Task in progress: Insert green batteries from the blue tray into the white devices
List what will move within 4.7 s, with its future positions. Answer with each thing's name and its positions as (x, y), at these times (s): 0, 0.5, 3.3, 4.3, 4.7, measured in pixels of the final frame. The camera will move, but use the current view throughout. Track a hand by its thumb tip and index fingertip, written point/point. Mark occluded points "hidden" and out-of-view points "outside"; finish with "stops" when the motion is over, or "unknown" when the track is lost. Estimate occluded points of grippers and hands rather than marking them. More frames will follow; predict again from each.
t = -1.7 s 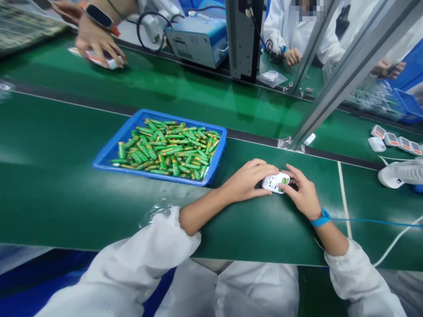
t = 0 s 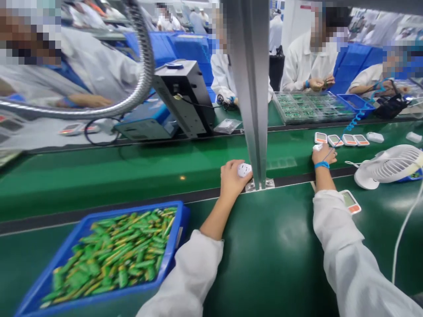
white device with orange trim: (245, 170) (236, 242) hidden (216, 240) (215, 241)
white device with orange trim: (318, 148) (298, 186) hidden (248, 243) (248, 243)
green batteries: hidden hidden (142, 268) (245, 217) (244, 220)
left hand: (249, 172)/(244, 163) (242, 221)/(244, 201) unknown
right hand: (315, 148)/(321, 145) (295, 188)/(299, 177) (136, 275)/(141, 263) (247, 219)/(246, 216) (246, 226)/(241, 222)

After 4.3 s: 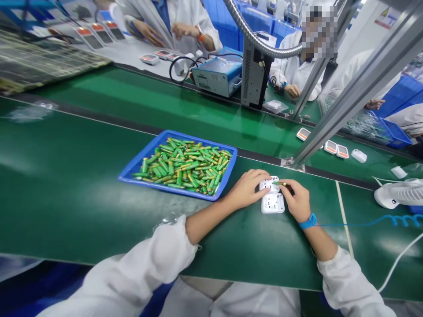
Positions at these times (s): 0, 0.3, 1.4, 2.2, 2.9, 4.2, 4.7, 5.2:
white device with orange trim: (269, 184) (268, 185) (270, 187) (271, 185) (298, 185) (365, 208) stops
white device with orange trim: (359, 156) (359, 156) (359, 156) (359, 156) (359, 156) (332, 139) (346, 152) (344, 153)
white device with orange trim: (399, 172) (399, 172) (399, 172) (399, 172) (399, 172) (399, 172) (366, 160) (343, 153)
left hand: (268, 189)/(273, 180) (269, 189)/(273, 180) (271, 194)/(272, 182) (271, 193)/(273, 179) (270, 198)/(278, 186) (265, 208)/(277, 200) (267, 210)/(277, 200) (269, 211)/(279, 198)
right hand: (281, 186)/(278, 183) (277, 191)/(272, 186) (281, 183)/(277, 180) (281, 188)/(277, 176) (303, 194)/(300, 183) (325, 144)/(336, 141) (336, 156)/(351, 154) (334, 155)/(346, 155)

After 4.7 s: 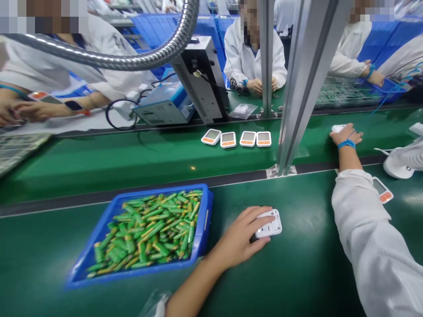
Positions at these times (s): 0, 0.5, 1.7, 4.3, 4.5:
white device with orange trim: (268, 224) (269, 222) (282, 244) stops
white device with orange trim: (338, 129) (335, 132) (299, 195) hidden (252, 206)
white device with orange trim: (354, 138) (332, 137) (266, 244) (269, 219) (269, 219)
green batteries: hidden hidden hidden (193, 222) (273, 185)
left hand: (267, 237)/(275, 221) (269, 238)/(276, 219) (282, 264)/(288, 226) unknown
right hand: (330, 135)/(345, 126) (327, 135)/(340, 130) (290, 194)/(296, 175) (189, 223)/(192, 212) (272, 191)/(272, 185)

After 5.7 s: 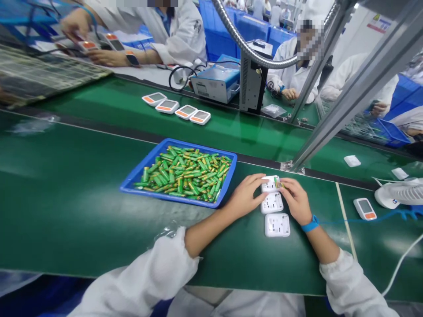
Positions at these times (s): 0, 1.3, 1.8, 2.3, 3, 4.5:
green batteries: hidden hidden hidden (262, 181) (281, 203) (284, 204)
right hand: (281, 188)/(277, 184) (231, 185)/(224, 177) (214, 184)/(207, 186) (259, 185)/(259, 177) (279, 204)/(278, 201) (287, 208)/(283, 197)

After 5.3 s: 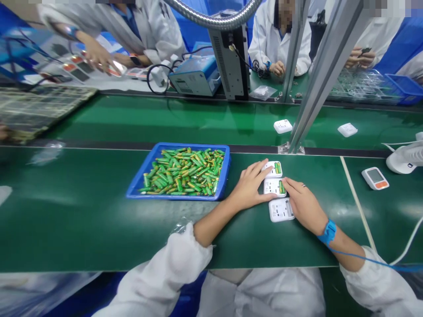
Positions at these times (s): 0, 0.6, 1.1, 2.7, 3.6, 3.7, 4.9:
white device with orange trim: (272, 169) (272, 169) (274, 166) (299, 185) (374, 185) stops
white device with orange trim: (274, 188) (274, 186) (277, 182) (299, 192) (358, 187) stops
left hand: (276, 196)/(276, 167) (277, 196)/(276, 167) (265, 173)/(267, 160) (293, 194)/(304, 173) (311, 184)/(308, 178) (304, 179)/(300, 174) unknown
right hand: (291, 194)/(277, 180) (288, 196)/(276, 188) (273, 191)/(277, 171) (305, 170)/(298, 166) (328, 170)/(316, 163) (326, 169)/(315, 163) (348, 136)/(352, 132)

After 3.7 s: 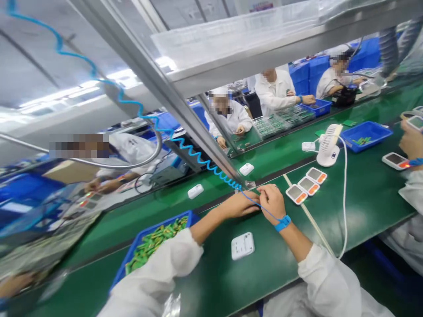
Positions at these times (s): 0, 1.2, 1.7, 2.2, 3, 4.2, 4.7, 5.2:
white device with orange trim: (247, 169) (287, 149) (268, 178) (237, 225) (237, 236) stops
white device with orange trim: (195, 191) hidden (223, 175) (212, 186) (232, 211) hidden hidden (238, 220)
right hand: (263, 191)/(254, 191) (288, 152)/(291, 147) (266, 181)/(269, 171) (246, 219)/(242, 213) (250, 214)/(246, 211) (192, 234)/(190, 233) (170, 240)/(170, 241) (192, 226)/(191, 226)

